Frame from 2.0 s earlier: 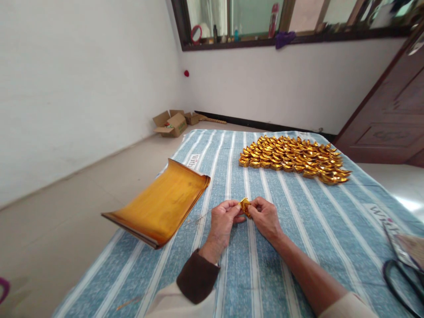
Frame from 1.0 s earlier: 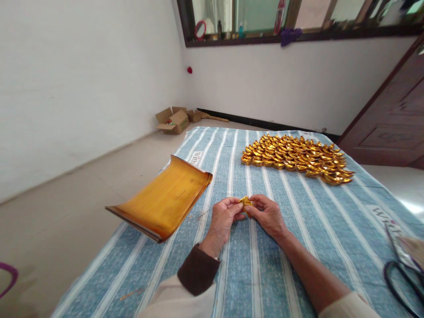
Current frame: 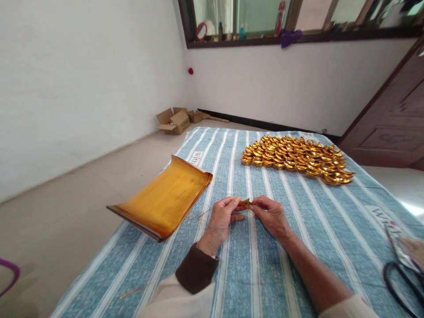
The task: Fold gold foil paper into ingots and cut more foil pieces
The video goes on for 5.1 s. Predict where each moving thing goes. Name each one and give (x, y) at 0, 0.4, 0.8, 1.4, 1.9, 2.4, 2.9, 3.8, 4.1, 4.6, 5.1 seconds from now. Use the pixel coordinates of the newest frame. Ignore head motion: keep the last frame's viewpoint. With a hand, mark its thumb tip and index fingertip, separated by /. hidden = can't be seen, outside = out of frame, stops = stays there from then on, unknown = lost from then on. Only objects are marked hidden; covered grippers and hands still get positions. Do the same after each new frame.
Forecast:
left hand: (242, 199)/(243, 202) (246, 207)/(247, 205) (247, 207)/(243, 200) (247, 205)/(247, 204) (245, 204)/(245, 206) (243, 204)/(244, 205) (244, 203)/(246, 204) (245, 204)/(245, 205) (245, 203)/(244, 204) (239, 201)/(240, 199) (239, 201)/(241, 199)
right hand: (249, 206)/(250, 208) (253, 206)/(249, 208) (251, 209)/(246, 204) (248, 206)/(249, 212) (247, 208)/(248, 214) (246, 207)/(246, 214) (249, 206)/(250, 215) (245, 206)/(245, 210) (246, 207)/(242, 209) (245, 210)/(242, 201) (246, 211)/(241, 204)

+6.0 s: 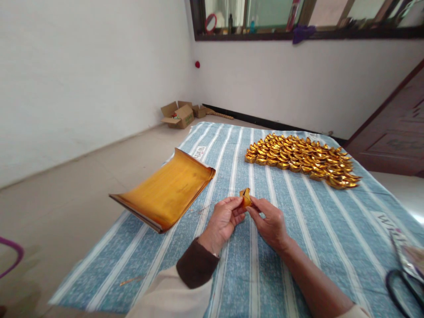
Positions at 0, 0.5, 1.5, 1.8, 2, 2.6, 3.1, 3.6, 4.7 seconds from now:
small folded gold foil piece: (246, 199) (246, 198) (247, 198) (247, 197) (248, 197) (248, 196) (247, 197) (247, 198) (242, 211)
left hand: (242, 199)/(242, 199) (243, 200)/(245, 199) (244, 199)/(247, 197) (245, 199)/(248, 197) (246, 199)/(248, 198) (245, 199)/(247, 197) (245, 198)/(247, 197) (245, 199)/(247, 198) (241, 202)/(247, 207)
right hand: (249, 208)/(246, 199) (250, 207)/(246, 199) (252, 210)/(245, 203) (252, 209)/(246, 201) (251, 210)/(246, 200) (251, 211)/(247, 198) (252, 211)/(247, 199) (251, 214)/(247, 201) (249, 208)/(244, 211)

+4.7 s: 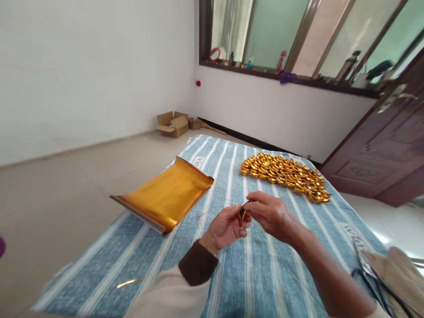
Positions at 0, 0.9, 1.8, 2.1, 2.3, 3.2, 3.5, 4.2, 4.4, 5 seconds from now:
small folded gold foil piece: (243, 213) (239, 200) (241, 202) (243, 202) (244, 201) (241, 201) stops
left hand: (241, 206)/(246, 211) (236, 201)/(239, 202) (238, 203)/(240, 202) (238, 203)/(238, 201) (238, 203)/(237, 199) (238, 204)/(237, 198) (238, 204)/(237, 198) (236, 199)/(236, 198) stops
right hand: (250, 209)/(245, 213) (243, 202)/(242, 207) (245, 202)/(242, 207) (245, 202)/(242, 204) (245, 201)/(243, 201) (244, 201)/(242, 208) (244, 201)/(242, 208) (242, 199)/(238, 201) stops

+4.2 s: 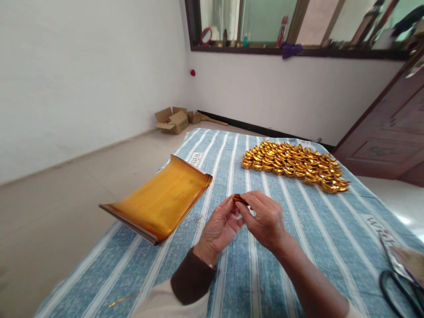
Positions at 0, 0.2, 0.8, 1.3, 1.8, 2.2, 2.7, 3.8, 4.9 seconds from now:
left hand: (234, 201)/(235, 198) (233, 200)/(235, 198) (233, 200)/(233, 199) (232, 200)/(232, 199) (232, 200)/(232, 199) (231, 202)/(233, 199) (227, 203)/(232, 198) (228, 207)/(232, 199) (233, 206)/(236, 199)
right hand: (241, 201)/(237, 203) (240, 202)/(236, 203) (240, 203)/(235, 203) (242, 204)/(236, 205) (242, 205)/(237, 205) (240, 208)/(237, 204) (239, 212)/(239, 209) (242, 209)/(244, 206) (244, 207)/(243, 208)

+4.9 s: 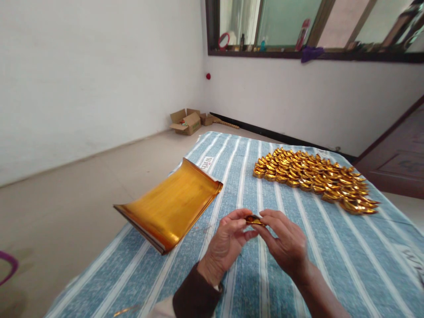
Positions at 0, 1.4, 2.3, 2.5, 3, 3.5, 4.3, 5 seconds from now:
small folded gold foil piece: (255, 221) (249, 221) (246, 216) (246, 216) (246, 214) stops
left hand: (246, 222)/(249, 213) (246, 215)/(247, 214) (241, 210)/(247, 210) (241, 209)/(248, 209) (240, 209)/(248, 208) (240, 209)/(246, 206) (245, 213)/(246, 206) (245, 213)/(246, 205)

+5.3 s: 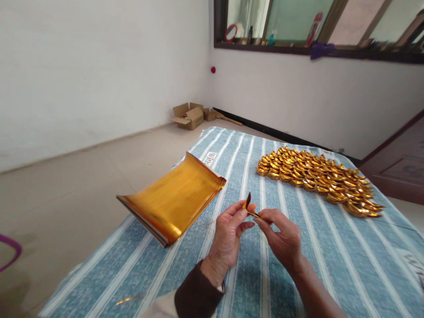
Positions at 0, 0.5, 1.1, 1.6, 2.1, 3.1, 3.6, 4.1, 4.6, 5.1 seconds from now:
small folded gold foil piece: (250, 208) (251, 210) (252, 213) (258, 213) (257, 220) (252, 216) (247, 212) (249, 213) stops
left hand: (248, 210)/(250, 202) (248, 209)/(250, 203) (247, 208)/(252, 207) (254, 213)/(253, 210) (253, 215)/(251, 216) (255, 221)/(249, 210) (252, 215)/(246, 206) (250, 212)/(247, 210) (249, 212)/(246, 209) (253, 213)/(251, 211)
right hand: (259, 219)/(259, 224) (259, 219)/(259, 223) (258, 220)/(258, 222) (259, 218)/(261, 218) (260, 219)/(259, 220) (255, 227)/(252, 209) (252, 223)/(246, 214) (249, 220)/(248, 221) (250, 217)/(250, 225) (250, 219)/(250, 224)

